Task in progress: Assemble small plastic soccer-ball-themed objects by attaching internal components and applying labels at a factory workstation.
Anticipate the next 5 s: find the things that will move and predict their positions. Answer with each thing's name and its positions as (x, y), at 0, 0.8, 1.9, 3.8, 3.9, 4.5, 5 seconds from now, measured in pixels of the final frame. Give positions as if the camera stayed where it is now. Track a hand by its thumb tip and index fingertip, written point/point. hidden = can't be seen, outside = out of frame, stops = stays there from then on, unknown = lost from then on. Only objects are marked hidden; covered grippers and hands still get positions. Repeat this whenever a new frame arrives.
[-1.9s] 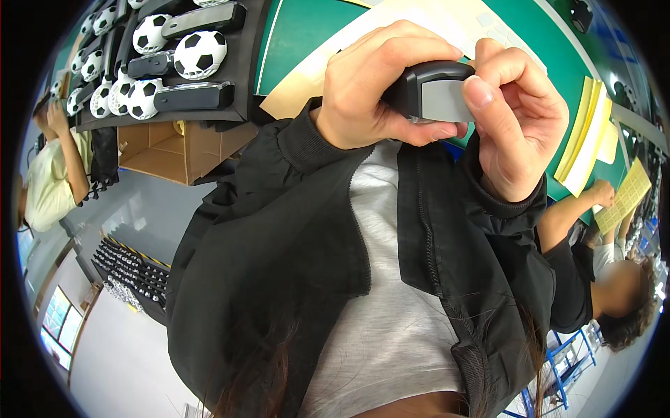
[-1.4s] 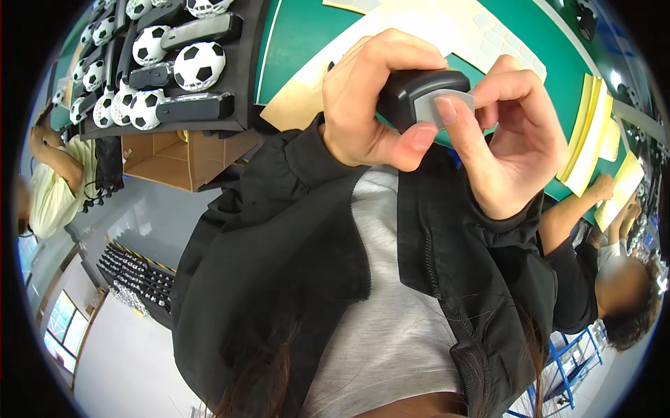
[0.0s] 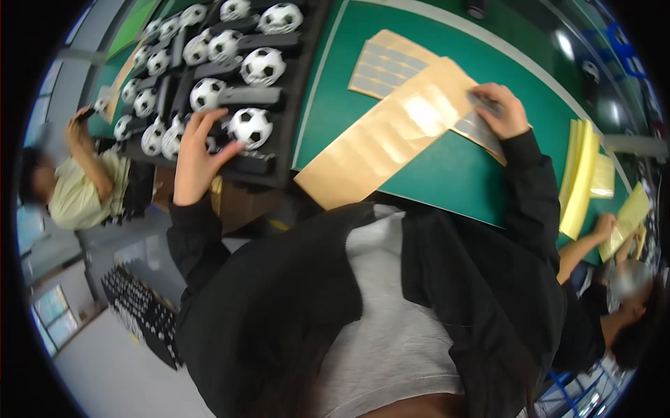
soccer-ball gadget with black handle: (232, 161) (234, 158) (422, 121) (415, 181) (416, 181) (399, 150) (501, 12)
tan glossy backing sheet: (387, 132) (390, 118) (392, 99) (393, 117) (393, 117) (393, 117) (401, 96)
gray sticker label: hidden (481, 102) (480, 111) (438, 175) (438, 176) (408, 171) (497, 6)
left hand: (236, 137)/(227, 115) (249, 173)/(247, 149) (413, 62)/(440, 83) (452, 198)/(448, 149) (451, 198)/(448, 150) (416, 203)/(418, 130) (386, 131)/(379, 92)
right hand: (480, 116)/(474, 97) (481, 103)/(483, 93) (483, 114)/(487, 110) (437, 170)/(455, 178) (437, 171)/(455, 179) (446, 158)/(464, 131) (487, 19)/(501, 3)

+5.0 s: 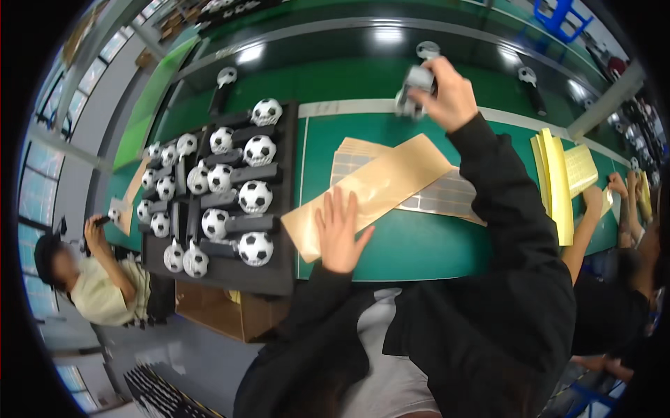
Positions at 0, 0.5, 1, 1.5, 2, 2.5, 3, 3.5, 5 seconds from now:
soccer-ball gadget with black handle: (416, 90) (399, 74) (407, 94) (398, 90) stops
soccer-ball gadget with black handle: (238, 249) (238, 249) (238, 249) (238, 249) (237, 245) (243, 271) (358, 227) (370, 234) (388, 250)
tan glossy backing sheet: (368, 191) (362, 274) (222, 295) hidden hidden hidden hidden hidden hidden
gray sticker label: hidden hidden hidden hidden hidden hidden (397, 184) (375, 204) (392, 256)
left hand: (366, 224)/(350, 193) (323, 299)/(323, 297) (204, 305)/(203, 305) (192, 293)/(187, 296) (236, 237)/(221, 235) (220, 263)/(218, 239) (379, 227)/(363, 192) (399, 253)/(374, 199) (410, 267)/(389, 235)
right hand: (416, 93)/(422, 72) (403, 79)/(404, 72) (409, 99)/(407, 89) (399, 191)/(389, 176) (409, 171)/(405, 157) (407, 174)/(405, 163) (396, 188)/(403, 172) (388, 203)/(397, 195) (391, 247)/(400, 245)

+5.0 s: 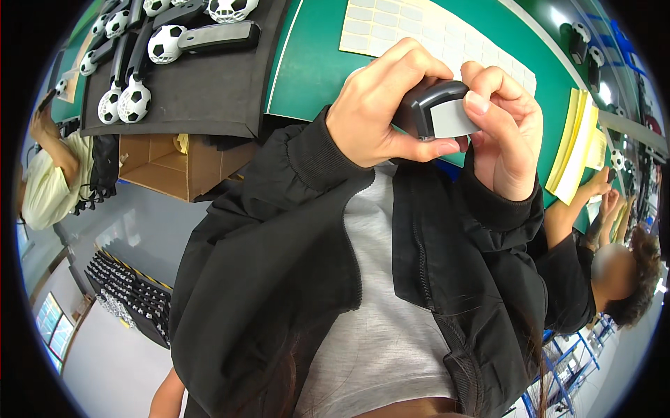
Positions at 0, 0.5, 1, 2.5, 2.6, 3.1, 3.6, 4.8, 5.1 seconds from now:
soccer-ball gadget with black handle: (431, 109) (433, 108) (435, 113) (415, 103) (415, 104) (423, 112) (399, 59) (424, 97) (429, 122)
gray sticker label: (453, 118) (448, 117) (450, 123) (421, 110) (421, 112) (434, 119) (411, 56) (515, 97) (446, 123)
left hand: (456, 145)/(450, 88) (456, 145)/(447, 87) (455, 153)/(447, 87) (430, 150)/(425, 70) (439, 154)/(429, 73) (435, 135)/(437, 74) (414, 86)/(407, 31) (457, 141)/(454, 57) (455, 177)/(455, 93)
right hand: (458, 104)/(471, 107) (458, 102)/(471, 105) (455, 108)/(473, 110) (467, 106)/(465, 67) (454, 112)/(452, 71) (452, 118)/(456, 96) (504, 151)/(508, 133) (495, 92)/(510, 89) (452, 119)/(470, 121)

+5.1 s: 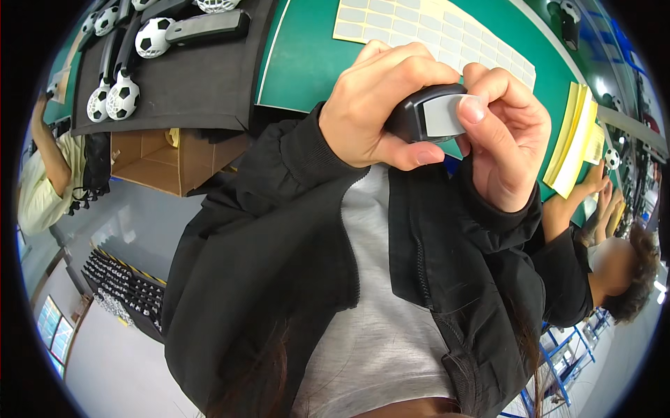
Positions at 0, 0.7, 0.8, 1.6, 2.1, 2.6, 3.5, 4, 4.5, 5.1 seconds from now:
soccer-ball gadget with black handle: (427, 114) (430, 120) (430, 121) (395, 61) hidden (590, 41) stops
soccer-ball gadget with black handle: (191, 30) (191, 30) (191, 30) (191, 30) (185, 27) (202, 38) (411, 46) (404, 68) (403, 77) (406, 81)
gray sticker label: (446, 115) (446, 129) (446, 130) (443, 42) hidden hidden hidden hidden hidden hidden
gray sticker label: hidden hidden hidden hidden hidden hidden (452, 7) (427, 70) (427, 84) (439, 84)
left hand: (454, 171)/(454, 84) (445, 178)/(456, 85) (443, 178)/(455, 88) (401, 109)/(372, 23) (206, 42)/(199, 15) (158, 42)/(173, 4) (437, 84)/(420, 5) (433, 110)/(418, 38) (438, 121)/(426, 51) (439, 124)/(426, 54)
right hand: (452, 111)/(471, 114) (462, 126)/(473, 135) (460, 128)/(474, 138) (430, 59)/(434, 6) outside (418, 21)/(424, 11) (452, 12)/(462, 1) (448, 57)/(453, 62) (441, 73)/(452, 77) (450, 72)/(462, 74)

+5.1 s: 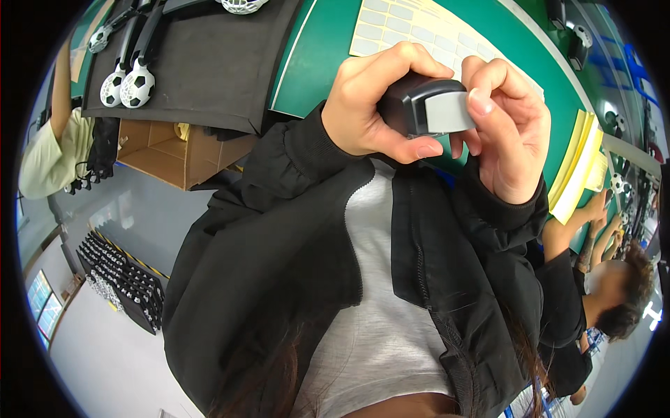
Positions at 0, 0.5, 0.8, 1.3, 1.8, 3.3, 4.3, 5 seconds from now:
soccer-ball gadget with black handle: (419, 106) (422, 106) (423, 111) (416, 94) outside outside stops
soccer-ball gadget with black handle: (224, 3) (224, 3) (224, 3) (224, 3) (224, 3) (360, 50) (387, 80) (385, 85)
gray sticker label: (449, 112) (441, 117) (439, 121) (423, 108) outside hidden hidden hidden
gray sticker label: hidden hidden hidden hidden hidden (421, 15) (399, 78) (398, 85)
left hand: (445, 149)/(440, 80) (446, 152)/(443, 80) (444, 154)/(442, 85) (430, 131)/(433, 59) (263, 65)/(256, 50) (388, 51)/outside (421, 123)/(407, 45) (415, 130)/(407, 45)
right hand: (461, 101)/(472, 103) (461, 103)/(467, 110) (460, 113)/(466, 119) (481, 65)/(497, 58) outside (421, 22)/(436, 11) (410, 73)/(430, 77) (407, 76)/(428, 81)

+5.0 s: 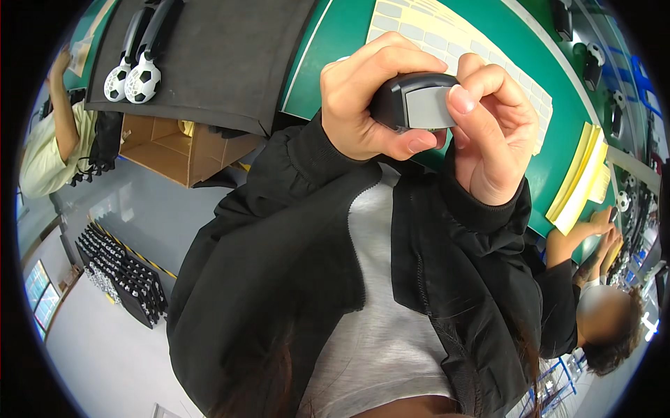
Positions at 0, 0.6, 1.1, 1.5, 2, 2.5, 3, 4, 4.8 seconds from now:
soccer-ball gadget with black handle: (414, 102) (418, 112) (399, 88) outside (590, 14) stops
soccer-ball gadget with black handle: outside outside outside outside outside outside (366, 47) (436, 57) (418, 64)
gray sticker label: (430, 108) (430, 120) (400, 101) outside hidden hidden hidden hidden hidden
gray sticker label: hidden hidden hidden hidden hidden hidden (386, 27) (459, 15) (438, 71)
left hand: (445, 156)/(437, 62) (444, 165)/(437, 72) (416, 130)/(409, 54) (281, 66)/(268, 48) outside outside (366, 29)/outside (461, 91)/(450, 11) (453, 125)/(441, 36)
right hand: (441, 99)/(461, 106) (447, 114)/(457, 123) (435, 106)/(459, 61) outside outside (405, 35)/(401, 19) (393, 30)/(396, 25) (473, 3)/outside (453, 53)/(464, 66)

